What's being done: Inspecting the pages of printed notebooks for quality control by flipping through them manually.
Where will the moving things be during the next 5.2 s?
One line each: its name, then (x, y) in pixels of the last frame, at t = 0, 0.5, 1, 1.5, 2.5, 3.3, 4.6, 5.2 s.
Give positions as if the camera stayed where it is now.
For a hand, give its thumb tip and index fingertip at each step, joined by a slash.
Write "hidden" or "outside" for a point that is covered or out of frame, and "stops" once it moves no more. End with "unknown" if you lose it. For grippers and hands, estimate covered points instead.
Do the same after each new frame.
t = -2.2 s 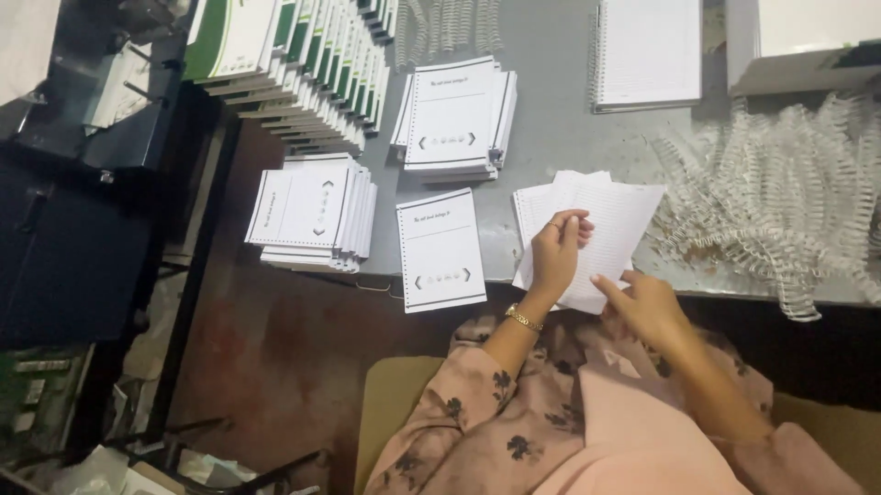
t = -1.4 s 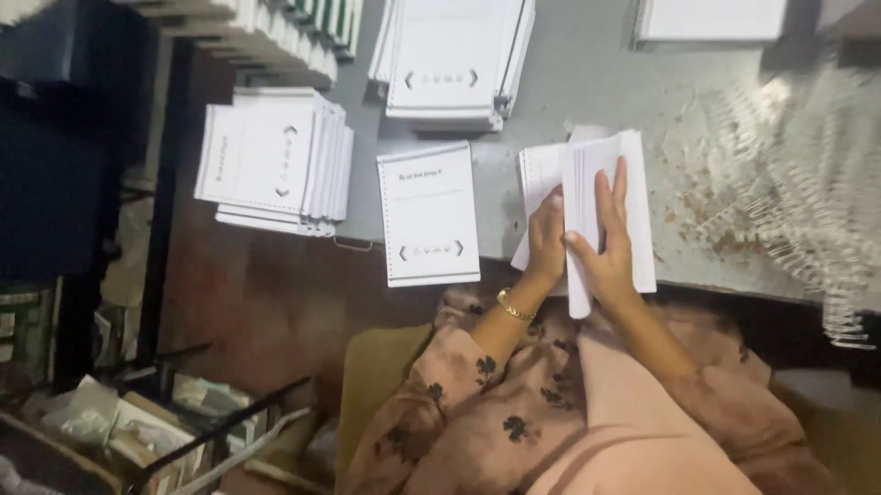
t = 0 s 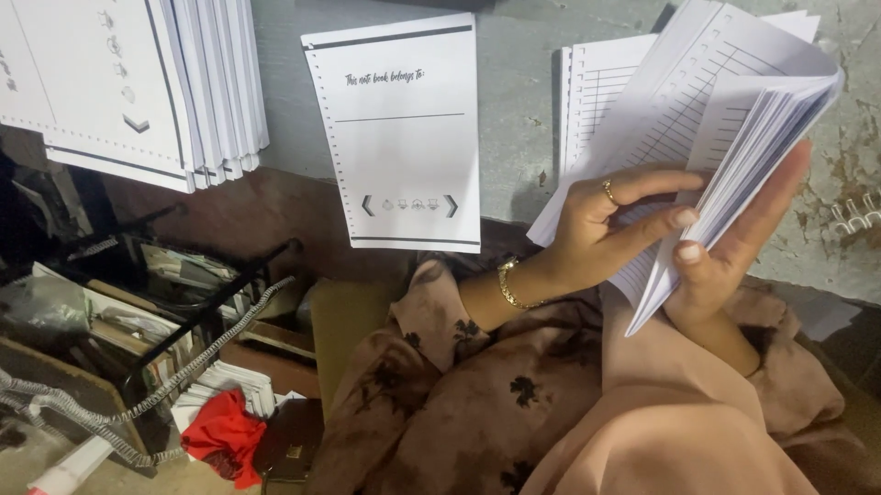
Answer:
bunch of lined pages: (716, 158) (716, 150) (724, 148) (722, 151) (723, 155) (723, 158) (724, 168) (712, 268)
left hand: (686, 222)/(694, 182) (692, 228)/(705, 185) (714, 232)/(746, 194) (717, 230)/(732, 198) (694, 228)/(702, 189) (694, 232)/(701, 196) (699, 215)/(708, 185) (670, 364)/(666, 205)
right hand: (686, 237)/(806, 153) (686, 227)/(822, 157) (694, 223)/(806, 141) (715, 235)/(818, 144) (705, 229)/(818, 165) (697, 228)/(815, 165) (716, 239)/(812, 138) (695, 289)/(723, 221)

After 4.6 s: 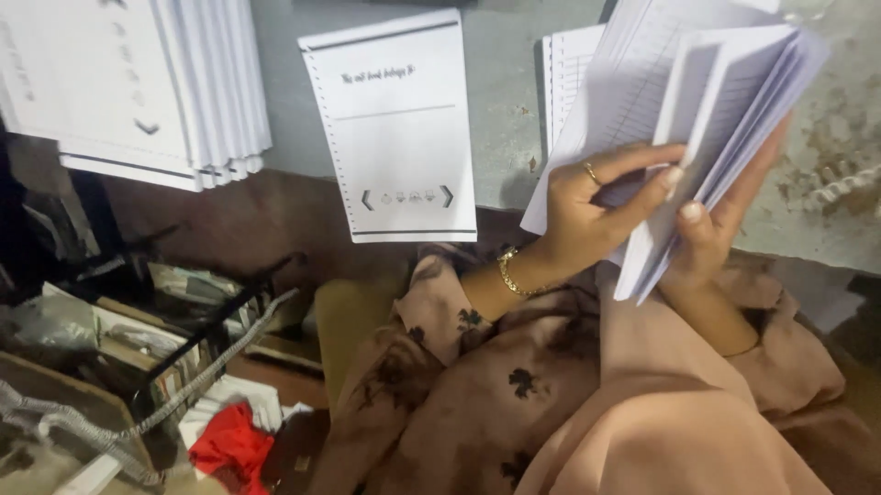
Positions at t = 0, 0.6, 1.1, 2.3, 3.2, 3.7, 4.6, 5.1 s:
printed notebook title sheet: (396, 131) (396, 131) (396, 131) (388, 119) (448, 168) (446, 155) (417, 76) (415, 78)
bunch of lined pages: (695, 138) (684, 221) (591, 158) (600, 216) (419, 226) (430, 226) (382, 104) (381, 99)
left hand: (674, 181)/(680, 151) (645, 301)/(629, 153) (480, 294)/(425, 217) (363, 239)/(376, 196) (482, 324)/(457, 273) (327, 192)/(273, 118) (309, 141)/(279, 110) (328, 160)/(286, 106)
right hand: (690, 200)/(781, 111) (675, 251)/(698, 186) (673, 238)/(728, 166) (655, 286)/(663, 232) (458, 247)/(502, 208) (480, 229)/(480, 199) (452, 140)/(465, 43) (443, 145)/(451, 57)

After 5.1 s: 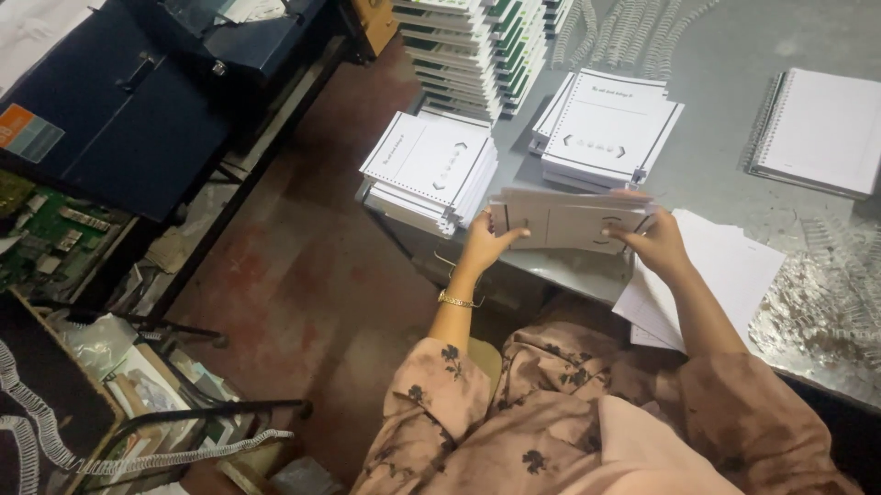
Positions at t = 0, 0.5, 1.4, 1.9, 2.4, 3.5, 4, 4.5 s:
printed notebook title sheet: (570, 224) (567, 222) (568, 232) (566, 219) (557, 229) (565, 225) (586, 219) (612, 109)
bunch of lined pages: (573, 209) (567, 209) (568, 225) (566, 210) (557, 220) (565, 217) (587, 222) (614, 113)
left hand: (529, 231)/(503, 212) (519, 228)/(502, 218) (534, 232)/(527, 202) (541, 227)/(513, 187) (537, 228)/(524, 197) (532, 218)/(516, 213) (510, 218)/(527, 222) (418, 208)/(433, 203)
right hand: (602, 230)/(617, 197) (602, 236)/(627, 173) (602, 239)/(600, 222) (593, 241)/(617, 199) (581, 233)/(612, 181) (619, 232)/(619, 228) (650, 233)/(664, 214) (650, 133)/(667, 134)

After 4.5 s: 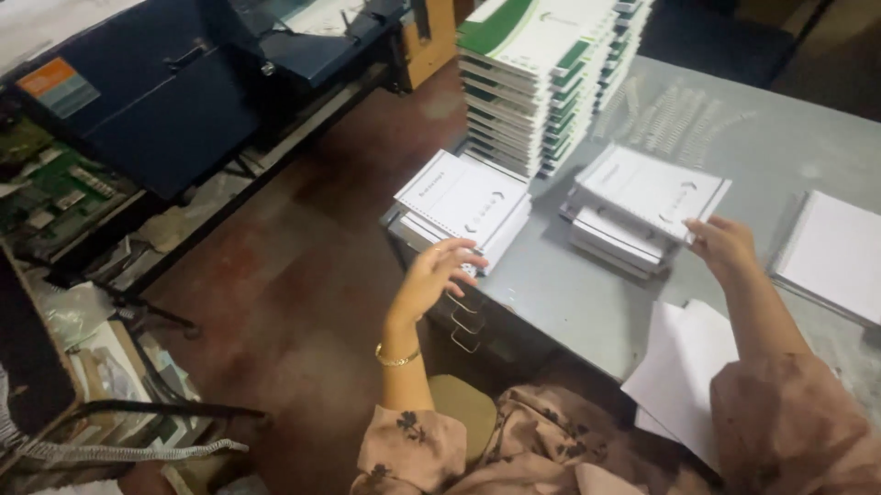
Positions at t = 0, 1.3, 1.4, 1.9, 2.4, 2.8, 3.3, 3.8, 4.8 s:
printed notebook title sheet: (461, 197) (458, 194) (458, 193) (451, 191) (535, 239) (569, 319) (557, 312) stops
bunch of lined pages: (684, 378) (684, 378) (684, 378) (684, 378) (684, 378) (684, 378) (749, 402) (742, 399) (754, 395)
left hand: (464, 249)/(476, 245) (438, 235)/(439, 235) (439, 235)/(440, 236) (428, 224)/(445, 233) (523, 258)/(525, 252) (540, 309)/(545, 304) (722, 373)/(732, 367) (732, 371)/(743, 369) (742, 364)/(750, 365)
right hand: (683, 221)/(699, 226) (472, 249)/(474, 232) (472, 247)/(475, 232) (486, 230)/(484, 224) (535, 319)/(533, 294) (712, 425)/(714, 408) (765, 400)/(798, 396) (750, 401)/(806, 397) (768, 395)/(797, 385)

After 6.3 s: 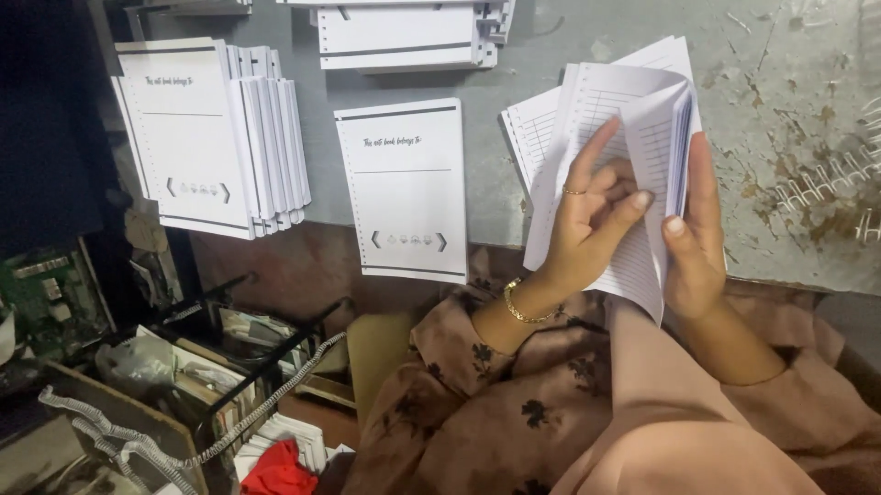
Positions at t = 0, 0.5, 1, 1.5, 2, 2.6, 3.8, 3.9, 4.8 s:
left hand: (643, 197)/(612, 124) (657, 210)/(655, 174) (651, 210)/(652, 171) (654, 212)/(652, 173) (639, 204)/(609, 131) (652, 210)/(648, 169) (651, 210)/(645, 171) (651, 209)/(644, 169) (615, 193)/(626, 183)
right hand: (671, 219)/(699, 143) (662, 218)/(693, 145) (662, 218)/(693, 146) (661, 218)/(692, 146) (660, 222)/(691, 146) (657, 218)/(690, 144) (656, 220)/(689, 144) (656, 219)/(690, 145) (612, 288)/(700, 177)

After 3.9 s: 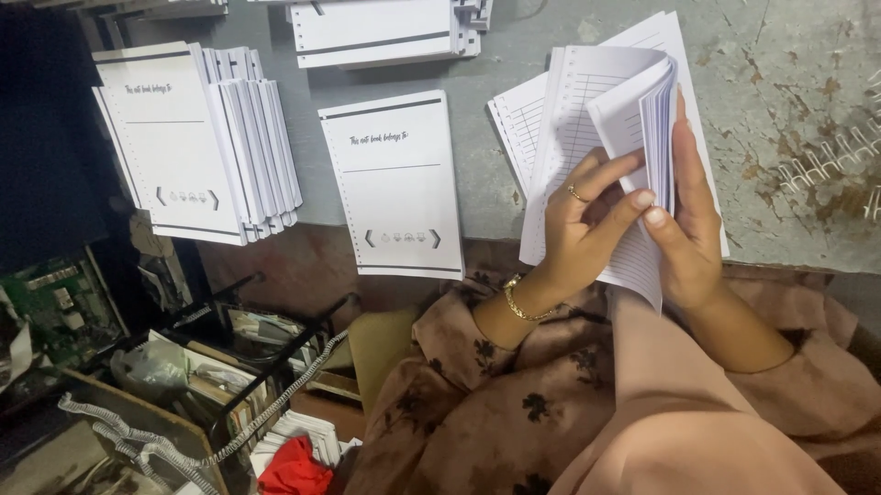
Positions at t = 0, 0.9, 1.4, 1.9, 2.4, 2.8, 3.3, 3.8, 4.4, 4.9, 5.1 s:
printed notebook title sheet: (394, 184) (394, 184) (394, 184) (382, 196) (451, 216) (476, 292) (425, 139) (431, 138) (421, 164) (428, 122) (428, 120)
bunch of lined pages: (614, 158) (617, 166) (644, 184) (532, 239) (446, 272) (477, 370) (391, 180) (394, 179) (378, 216) (392, 157) (391, 152)
left hand: (645, 197)/(637, 155) (607, 182)/(618, 171) (584, 336)/(570, 263) (384, 292)/(382, 274) (508, 375)/(485, 318) (412, 338)/(401, 299) (334, 233)/(322, 222) (337, 231)/(316, 204) (349, 241)/(280, 211) (331, 217)/(304, 192) (335, 224)/(303, 197)
right hand: (651, 208)/(684, 128) (608, 280)/(696, 162) (689, 227)/(691, 183) (568, 259)/(588, 189) (474, 285)/(490, 211) (460, 430)/(449, 325) (467, 174)/(478, 137) (460, 174)/(469, 132) (426, 229)/(423, 151) (477, 143)/(485, 105) (478, 156)/(486, 96)

